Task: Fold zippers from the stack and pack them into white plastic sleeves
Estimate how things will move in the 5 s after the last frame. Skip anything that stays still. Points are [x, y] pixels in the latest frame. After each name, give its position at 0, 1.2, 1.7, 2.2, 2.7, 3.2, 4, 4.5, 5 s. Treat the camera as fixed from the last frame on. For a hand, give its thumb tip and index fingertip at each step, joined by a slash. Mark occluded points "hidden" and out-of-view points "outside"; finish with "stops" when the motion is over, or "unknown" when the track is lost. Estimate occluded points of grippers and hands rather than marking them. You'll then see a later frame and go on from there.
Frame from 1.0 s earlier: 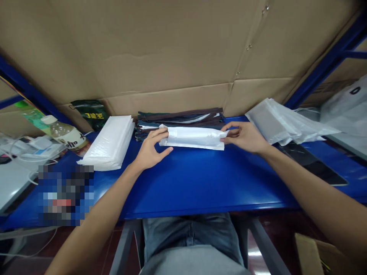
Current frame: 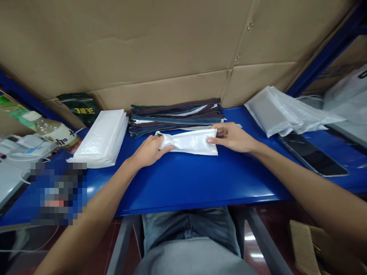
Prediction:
white plastic sleeve: [189, 142] hidden [138, 104] [100, 133] [104, 133] [96, 133] stops
bundle of zippers: hidden [167, 139] [166, 146] [166, 146] [165, 146] [167, 146] [177, 115] [177, 113] [174, 114]
left hand: [175, 147]/[164, 150] [159, 138]/[153, 133] [148, 130]/[144, 94] [122, 128]/[108, 117] [122, 127]/[111, 119] [144, 127]/[138, 115] [147, 126]/[154, 122] [149, 125]/[157, 114] [154, 133]/[158, 126]

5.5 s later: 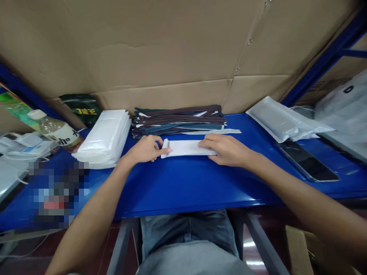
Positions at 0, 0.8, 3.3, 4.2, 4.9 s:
white plastic sleeve: [189, 147] [191, 132] [119, 106] [107, 132] [103, 133]
bundle of zippers: hidden hidden [169, 145] [170, 145] [183, 136]
left hand: [170, 149]/[163, 149] [169, 136]/[168, 128] [132, 124]/[121, 97] [132, 122]/[108, 113] [164, 142]/[159, 148]
right hand: [207, 155]/[198, 151] [219, 135]/[219, 129] [172, 110]/[175, 109] [185, 140]/[185, 141] [198, 134]/[188, 130]

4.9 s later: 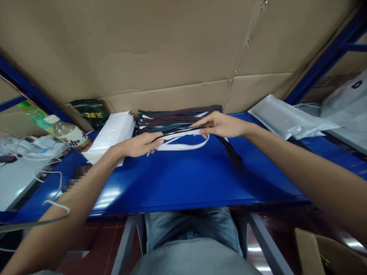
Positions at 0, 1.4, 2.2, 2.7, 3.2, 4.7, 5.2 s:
white plastic sleeve: [276, 117] [272, 114] [199, 147] [193, 136] [196, 143] [243, 123] [224, 109]
bundle of zippers: [183, 136] [177, 114] stops
left hand: [166, 142]/[161, 147] [164, 139]/[165, 139] [168, 147]/[168, 143] [169, 140]/[170, 128] [185, 156]/[179, 150] [172, 146]/[168, 151] [167, 153]/[158, 145]
right hand: [199, 134]/[189, 130] [276, 117]/[284, 113] [221, 148]/[223, 145] [224, 138]/[225, 127] [221, 143]/[226, 138] [265, 111]/[262, 112] unknown

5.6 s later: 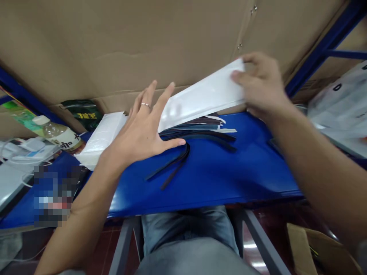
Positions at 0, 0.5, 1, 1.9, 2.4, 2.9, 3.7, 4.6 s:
white plastic sleeve: [201, 97] [102, 131] [108, 136] [101, 135] stops
white plastic sleeve: [277, 121] [277, 121] [277, 121] [277, 121] [267, 114] [259, 116] [183, 134] [186, 140]
bundle of zippers: [178, 150] [168, 146] [171, 145] [175, 110] stops
left hand: [182, 142]/[172, 90] [123, 132]/[101, 115] [127, 129]/[106, 122] [138, 117]/[142, 114] [160, 140]/[160, 141] [169, 143]/[168, 134] [160, 135]/[161, 134] [178, 155]/[170, 153]
right hand: [229, 71]/[235, 62] [174, 141]/[174, 134] [182, 146]/[179, 141] [204, 111]/[199, 107] [255, 115]/[268, 108] [260, 117]/[257, 111] [213, 139]/[213, 136] [206, 138]/[211, 137]

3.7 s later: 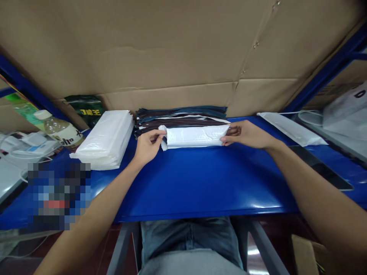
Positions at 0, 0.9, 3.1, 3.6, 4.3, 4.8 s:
white plastic sleeve: [195, 136] [195, 143] hidden [109, 131] [105, 130] [105, 130]
bundle of zippers: hidden hidden [175, 145] [175, 145] [177, 147] [187, 144]
left hand: [165, 136]/[167, 134] [184, 158]/[175, 155] unknown
right hand: [222, 143]/[222, 139] [215, 141]/[220, 140] [177, 94]/[179, 100] [191, 129]/[191, 127] [189, 143]/[189, 145] [191, 144]/[196, 149]

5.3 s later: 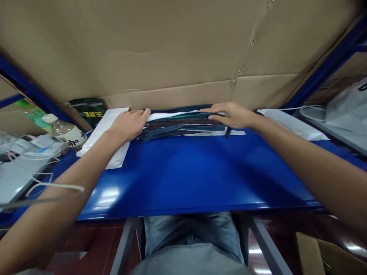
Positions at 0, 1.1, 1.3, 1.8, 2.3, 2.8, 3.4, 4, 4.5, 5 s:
white plastic sleeve: [294, 124] [289, 114] [238, 131] [194, 137] [191, 132] [192, 142] [192, 141] [193, 138] [205, 129] [256, 76]
left hand: [143, 122]/[148, 117] [174, 141]/[173, 139] [191, 146]/[185, 125] [168, 135]/[161, 131] [170, 134]/[169, 129] [182, 154]/[173, 149] [179, 153]/[170, 153] [179, 148]/[173, 148] [178, 147]/[170, 147] [172, 150]/[159, 142]
right hand: [207, 119]/[199, 114] [289, 112]/[285, 108] [242, 132]/[229, 122] [220, 143]/[219, 139] [218, 135]/[221, 134] [210, 142]/[214, 139] [210, 142]/[215, 140] [213, 138]/[219, 136] [229, 122]/[235, 122] [283, 88]/[282, 92]

